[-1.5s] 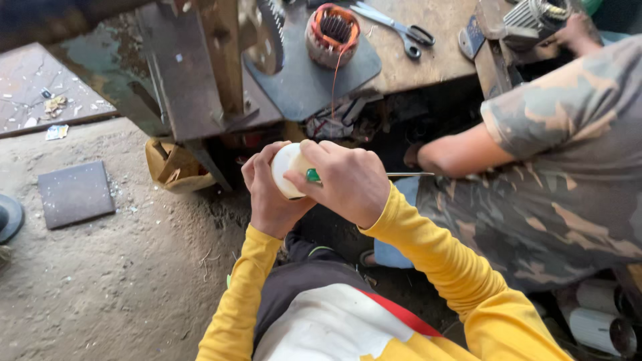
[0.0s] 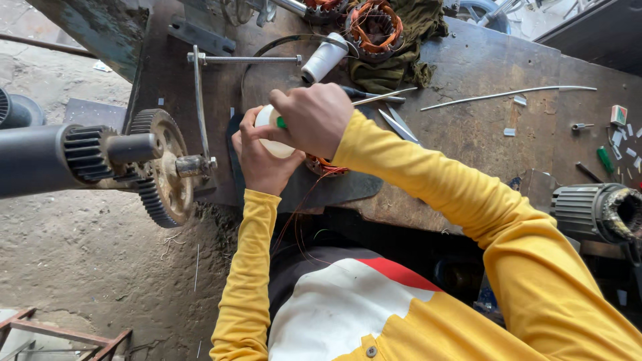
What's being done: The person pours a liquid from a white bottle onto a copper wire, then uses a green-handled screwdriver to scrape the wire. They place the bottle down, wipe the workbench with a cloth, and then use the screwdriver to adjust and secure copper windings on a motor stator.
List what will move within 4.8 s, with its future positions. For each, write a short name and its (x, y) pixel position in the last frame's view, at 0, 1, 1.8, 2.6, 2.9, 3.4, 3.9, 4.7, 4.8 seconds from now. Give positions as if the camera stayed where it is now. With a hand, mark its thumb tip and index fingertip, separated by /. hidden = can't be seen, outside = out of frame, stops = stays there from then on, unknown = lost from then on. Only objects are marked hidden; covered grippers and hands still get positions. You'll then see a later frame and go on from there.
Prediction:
white plastic bottle: (273, 135) (273, 181) (274, 215) (251, 194) (253, 203) (249, 164) (253, 139) stops
green-handled screwdriver: (326, 110) (407, 107) (364, 332) outside (320, 291) (315, 214) (350, 191) (348, 223) (355, 216)
left hand: (304, 150)/(261, 111) (298, 187)/(252, 159) (313, 235)/(271, 236) (290, 234)/(211, 219) (268, 226)/(235, 183) (267, 195)/(232, 144) (262, 175)/(208, 138) (290, 217)/(290, 218) (289, 220)/(289, 222)
right hand: (265, 135)/(292, 111) (378, 94)/(369, 94) (345, 358)/(385, 344) outside (330, 316)/(351, 298) (331, 234)/(330, 211) (361, 212)/(364, 193) (359, 238)/(360, 221) (363, 229)/(366, 214)

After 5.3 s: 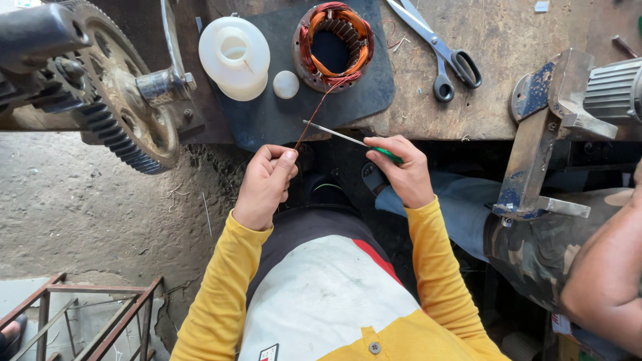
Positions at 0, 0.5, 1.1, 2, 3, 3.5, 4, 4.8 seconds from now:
green-handled screwdriver: (356, 141) (354, 159) (358, 132) (359, 129) (350, 137) (340, 155) (367, 138) (354, 129)
left hand: (291, 152)/(293, 156) (288, 155)/(288, 159) (289, 158)/(291, 159) (284, 156)/(283, 159) (280, 158)/(286, 161) (284, 158)/(284, 162) (284, 160)/(283, 161) (290, 158)/(282, 160)
right hand: (368, 157)/(368, 139) (365, 174)/(364, 156) (368, 148)/(369, 131) (370, 146)/(371, 130) (361, 152)/(362, 133) (352, 170)/(353, 151) (377, 152)/(380, 135) (366, 144)/(372, 129)

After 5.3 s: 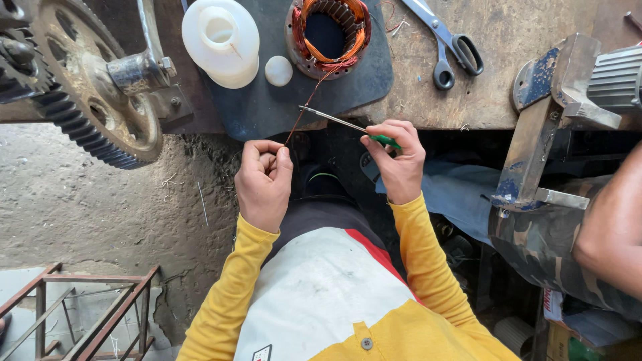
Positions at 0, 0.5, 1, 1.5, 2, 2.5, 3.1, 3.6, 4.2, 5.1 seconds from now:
green-handled screwdriver: (355, 127) (345, 125) (335, 133) (356, 137) (358, 132) (362, 141) (364, 137) (359, 134) (359, 142) (360, 133)
right hand: (363, 141)/(371, 130) (354, 137)/(363, 130) (347, 143)/(354, 140) (366, 149)/(374, 144) (369, 149)/(370, 132) (372, 157)/(374, 140) (374, 151)/(377, 135) (364, 144)/(368, 130) (369, 158)/(371, 142) (368, 149)/(372, 133)

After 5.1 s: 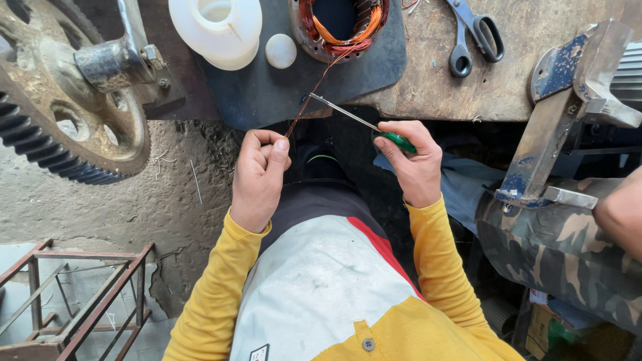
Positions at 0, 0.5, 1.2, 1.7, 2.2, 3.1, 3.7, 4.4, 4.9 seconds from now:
green-handled screwdriver: (368, 123) (355, 127) (350, 106) (362, 110) (365, 117) (345, 148) (330, 136) (353, 102) (360, 104)
copper lead wires: (304, 105) (304, 101) (303, 98) (306, 99) (302, 98) (304, 97) (301, 88) (298, 82) (300, 81)
left hand: (284, 141)/(281, 144) (283, 140)/(281, 143) (281, 141)/(280, 144) (280, 142)/(279, 145) (280, 143)/(279, 144) (277, 143)/(281, 150) (270, 138)/(278, 146) (263, 129)/(265, 134) (263, 137)/(258, 136)
right hand: (376, 141)/(382, 125) (364, 145)/(366, 128) (373, 127)/(364, 116) (382, 132)/(377, 121) (367, 132)/(380, 124) (355, 159)/(364, 155) (338, 155)/(349, 143) (364, 122)/(372, 110) (381, 121)/(386, 121)

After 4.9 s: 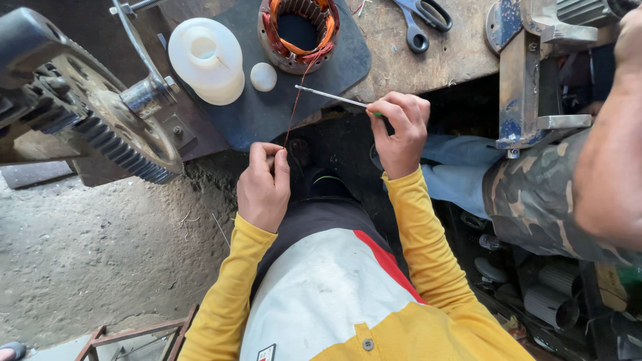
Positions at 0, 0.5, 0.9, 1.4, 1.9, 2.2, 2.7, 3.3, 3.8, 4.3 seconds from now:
white plastic bottle: (208, 62) (208, 62) (208, 62) (228, 67) (255, 182) (266, 218) (263, 226) (217, 244) (201, 268) (222, 267)
white bottle cap: (263, 76) (263, 76) (263, 76) (263, 76) (263, 76) (263, 76) (263, 76) (260, 70) (263, 115) (229, 269)
green-handled screwdriver: (349, 101) (348, 112) (407, 113) (416, 14) outside outside (287, 83) (250, 101) (262, 120) (245, 285)
copper lead wires: (295, 105) (295, 108) (292, 133) stops
left hand: (282, 150)/(277, 153) (284, 149)/(279, 153) (260, 147)/(238, 134) (264, 88)/(194, 54) (286, 174)/(221, 175) (291, 202)/(231, 216) (292, 210)/(229, 218) (258, 233)/(194, 219) (245, 248)/(183, 240) (266, 248)/(211, 219)
right hand: (370, 110)/(374, 106) (369, 118)/(372, 117) (391, 109)/(405, 101) (414, 38)/(427, 24) (406, 3)/outside outside (291, 90)/(280, 73) (268, 96)/(257, 68) (274, 125)/(250, 102) (258, 261)/(204, 267)

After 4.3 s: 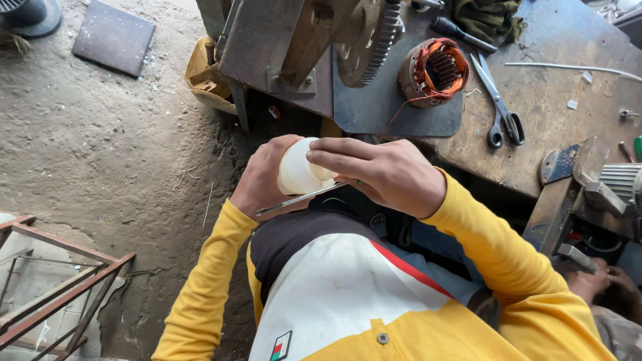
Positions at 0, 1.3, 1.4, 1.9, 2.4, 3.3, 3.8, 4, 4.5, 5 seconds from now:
white plastic bottle: (301, 170) (298, 229) (289, 221) (267, 136) (235, 143) outside outside outside outside outside
white bottle cap: (323, 167) (307, 238) (297, 252) (259, 131) (222, 137) outside outside outside outside hidden
green-handled screwdriver: (319, 192) (325, 232) (307, 250) (251, 173) (221, 148) (478, 162) (460, 182) (472, 166) (552, 106) (546, 56)
left hand: (312, 193)/(301, 136) (247, 241)/(323, 188) (232, 230)/(309, 168) (293, 191)/(248, 119) (268, 170)/(202, 142) outside outside outside (348, 30)/(340, 4) (571, 43)/outside
right hand: (337, 183)/(309, 153) (335, 246)/(278, 232) (327, 252)/(265, 248) (278, 242)/(231, 127) (237, 195)/(209, 90) (436, 161)/(451, 143) (440, 189)/(455, 179) (451, 179)/(464, 166) (532, 122)/(538, 110) (538, 63)/(538, 56)

